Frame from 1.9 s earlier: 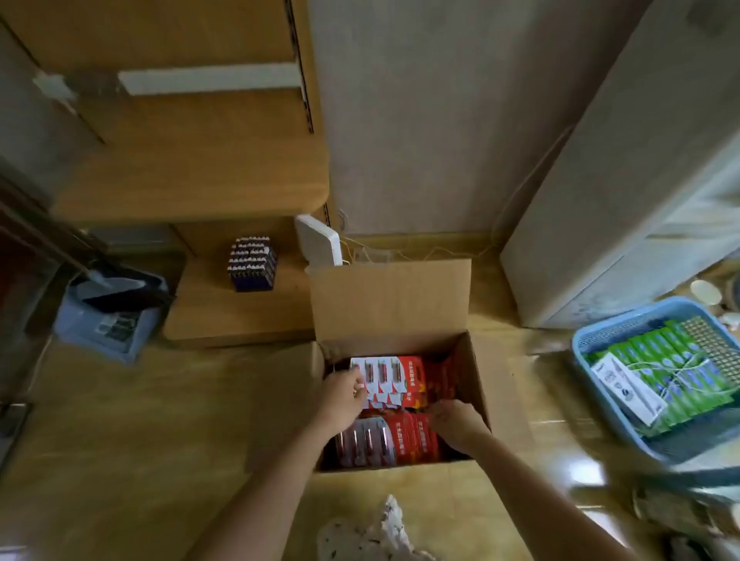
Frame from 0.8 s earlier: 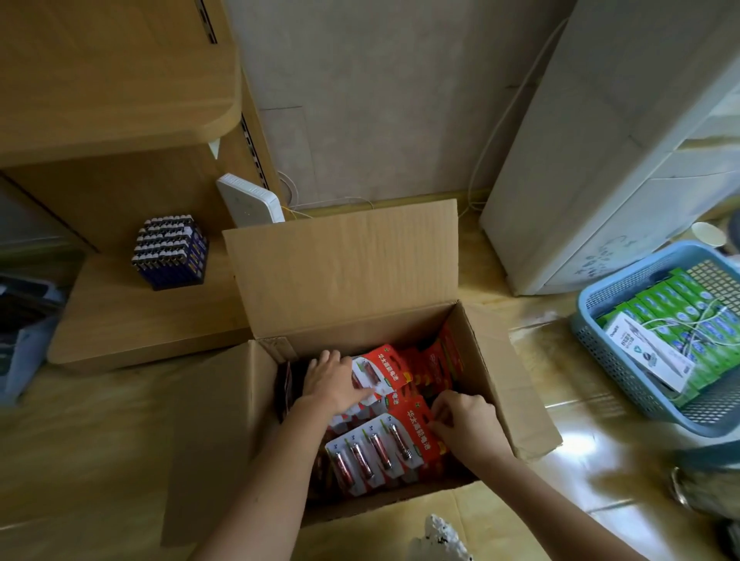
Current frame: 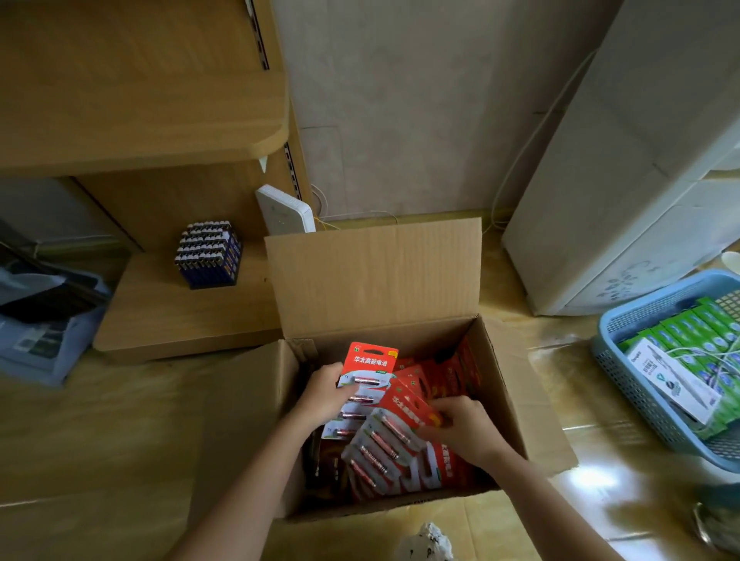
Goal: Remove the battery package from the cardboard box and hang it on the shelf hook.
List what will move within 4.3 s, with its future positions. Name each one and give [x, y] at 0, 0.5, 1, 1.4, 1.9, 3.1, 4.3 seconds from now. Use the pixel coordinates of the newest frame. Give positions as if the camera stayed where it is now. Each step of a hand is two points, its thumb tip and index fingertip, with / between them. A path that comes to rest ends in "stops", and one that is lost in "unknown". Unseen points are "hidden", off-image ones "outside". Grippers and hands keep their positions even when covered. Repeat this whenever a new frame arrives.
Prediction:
red battery blister pack: [361, 387] [60, 122] hidden hidden hidden outside outside
red battery blister pack: [391, 437] [266, 65] hidden hidden hidden outside outside
left hand: [357, 382]/[358, 378] [30, 131]/[55, 109] unknown
right hand: [416, 431]/[419, 421] [347, 19]/outside unknown

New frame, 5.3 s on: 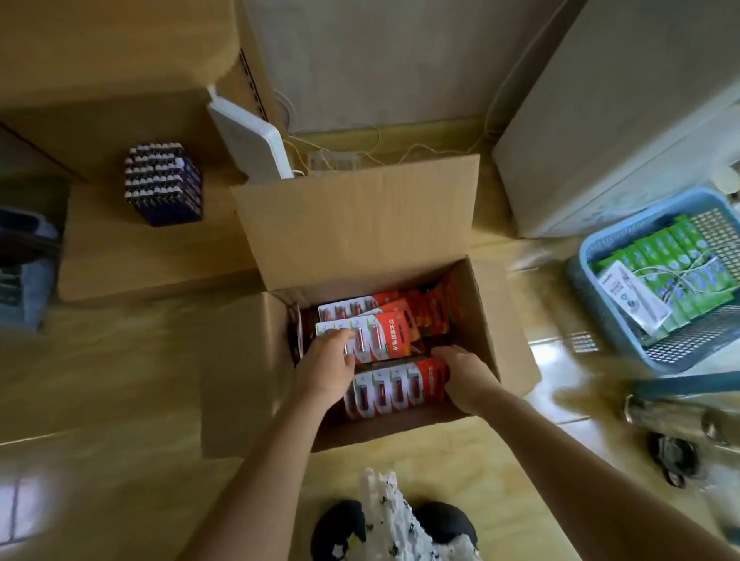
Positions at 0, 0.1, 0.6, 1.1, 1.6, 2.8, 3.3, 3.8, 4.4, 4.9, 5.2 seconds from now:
red battery blister pack: [368, 338] [370, 337] [376, 330] [302, 361] hidden hidden hidden hidden hidden hidden hidden
red battery blister pack: [395, 386] [392, 388] [380, 386] [436, 340] [119, 283] hidden hidden outside hidden hidden hidden
left hand: [350, 350]/[353, 328] [357, 343]/[357, 317] [354, 353]/[344, 322] [300, 360]/[303, 348] unknown
right hand: [448, 370]/[430, 348] [440, 369]/[426, 348] [431, 374]/[431, 364] [467, 303]/[468, 291] unknown

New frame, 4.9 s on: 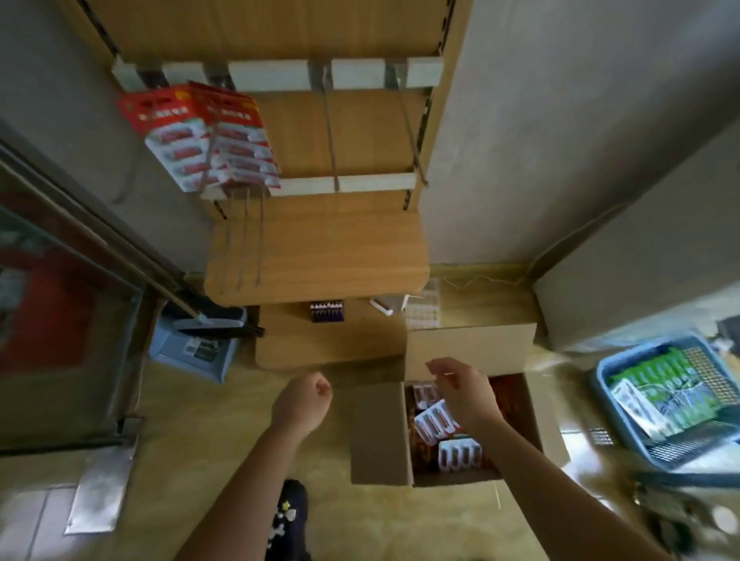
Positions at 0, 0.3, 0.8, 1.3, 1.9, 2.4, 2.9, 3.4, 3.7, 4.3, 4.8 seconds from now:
red battery blister pack: [437, 421] [437, 421] [437, 421] [453, 413] [446, 409] [327, 355] [130, 283] [136, 276] [143, 257] [176, 177] [187, 149]
red battery blister pack: [462, 455] [462, 455] [462, 455] [468, 448] [513, 427] [441, 355] [230, 281] [224, 256] [234, 245] [242, 174] [248, 145]
left hand: [329, 380]/[332, 386] [428, 430]/[429, 435] [447, 422]/[448, 423] [451, 422]/[439, 401] [448, 416]/[445, 414] [331, 371]/[325, 363] [120, 299]/[115, 280] [116, 296]/[111, 272] [122, 274]/[118, 253] [159, 185]/[161, 175] [173, 164]/[166, 162]
right hand: [439, 373]/[426, 365] [539, 430]/[523, 423] [512, 440]/[501, 433] [493, 452]/[491, 443] [530, 408]/[534, 407] [451, 322]/[447, 315] [225, 240]/[230, 242] [213, 213]/[220, 218] [223, 202]/[230, 203] [231, 125]/[240, 132] [250, 126]/[264, 114]

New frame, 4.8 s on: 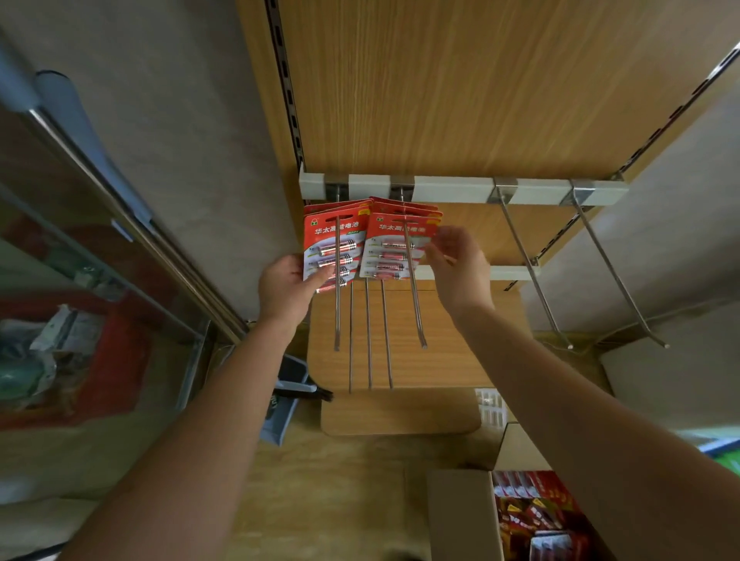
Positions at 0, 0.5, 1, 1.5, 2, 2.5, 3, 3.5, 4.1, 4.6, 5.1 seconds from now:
red battery blister pack: [524, 485] [524, 485] [524, 485] [524, 485] [529, 482] [523, 502] [545, 518] [523, 523] [383, 466] [322, 440] [254, 449]
red battery blister pack: [560, 547] [560, 547] [560, 547] [560, 547] [551, 544] [557, 547] [594, 560] [614, 556] [472, 491] [399, 430] [340, 387]
left hand: [332, 267]/[321, 262] [377, 388]/[378, 388] [558, 527]/[554, 529] [555, 538]/[557, 543] [528, 477]/[517, 464] [532, 506]/[513, 486] [549, 520]/[540, 518] [517, 524]/[528, 519] [373, 464]/[384, 445] [313, 438]/[321, 424] [240, 451]/[248, 437]
right hand: [427, 241]/[435, 226] [481, 401]/[468, 384] outside/[645, 546] [627, 555]/[608, 547] [580, 542]/[571, 522] [573, 536]/[573, 532] outside/[610, 548] [632, 537]/[620, 523] [491, 463]/[487, 448] [417, 395]/[426, 406] [353, 359]/[357, 362]

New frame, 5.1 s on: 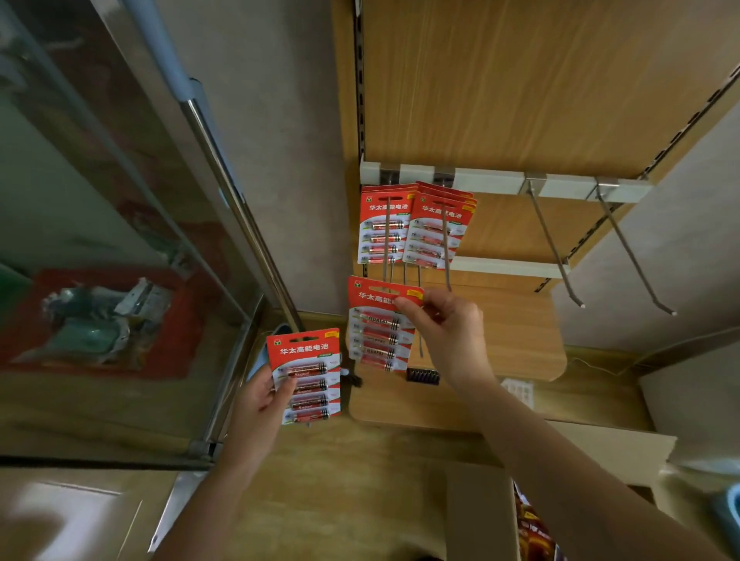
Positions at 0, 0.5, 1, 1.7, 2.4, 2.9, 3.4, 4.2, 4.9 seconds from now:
red battery blister pack: [306, 376] [350, 345] [370, 322] [379, 279] [381, 233] stops
red battery blister pack: [383, 324] [378, 279] [375, 260] hidden hidden hidden hidden hidden hidden
red battery blister pack: [539, 491] [539, 491] [539, 491] [539, 491] [539, 491] [539, 491] [539, 491] [546, 493] [563, 511]
red battery blister pack: outside outside outside outside outside outside outside outside [636, 560]
left hand: [295, 377]/[304, 365] [338, 345]/[348, 332] [358, 321]/[366, 307] [369, 278]/[373, 271] [369, 292]/[355, 281] [547, 492]/[541, 488] [580, 545]/[578, 547] [562, 503]/[535, 478] [571, 523]/[570, 520]
right hand: [396, 300]/[399, 301] [397, 274]/[395, 275] [393, 257]/[394, 260] [432, 309]/[421, 289] [488, 371]/[473, 353] [646, 522]/[616, 500] outside [603, 545]/[595, 530] [634, 554]/[630, 545]

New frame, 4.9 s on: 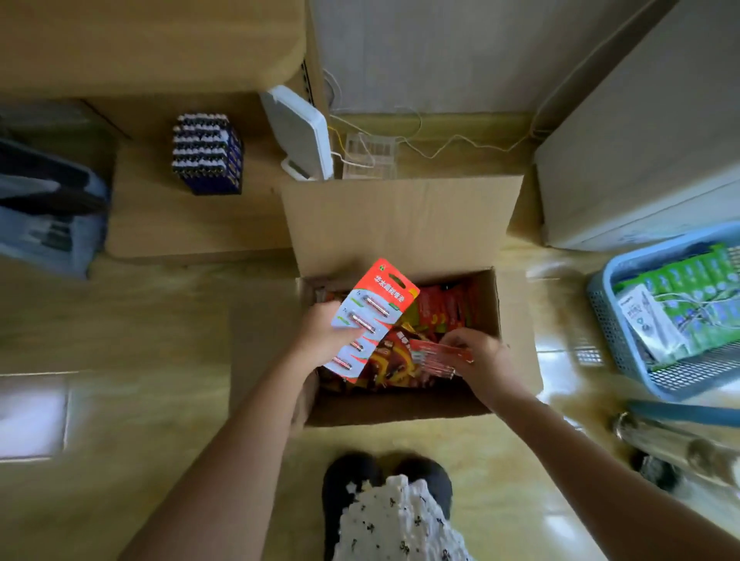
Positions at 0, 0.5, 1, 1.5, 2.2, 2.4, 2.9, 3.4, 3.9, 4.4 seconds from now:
red battery blister pack: [370, 318] outside hidden outside outside hidden hidden hidden hidden outside
red battery blister pack: [439, 359] outside hidden hidden hidden hidden hidden hidden hidden hidden
left hand: [361, 331]/[359, 327] outside unknown
right hand: [439, 352]/[438, 342] [61, 148]/[122, 181] unknown

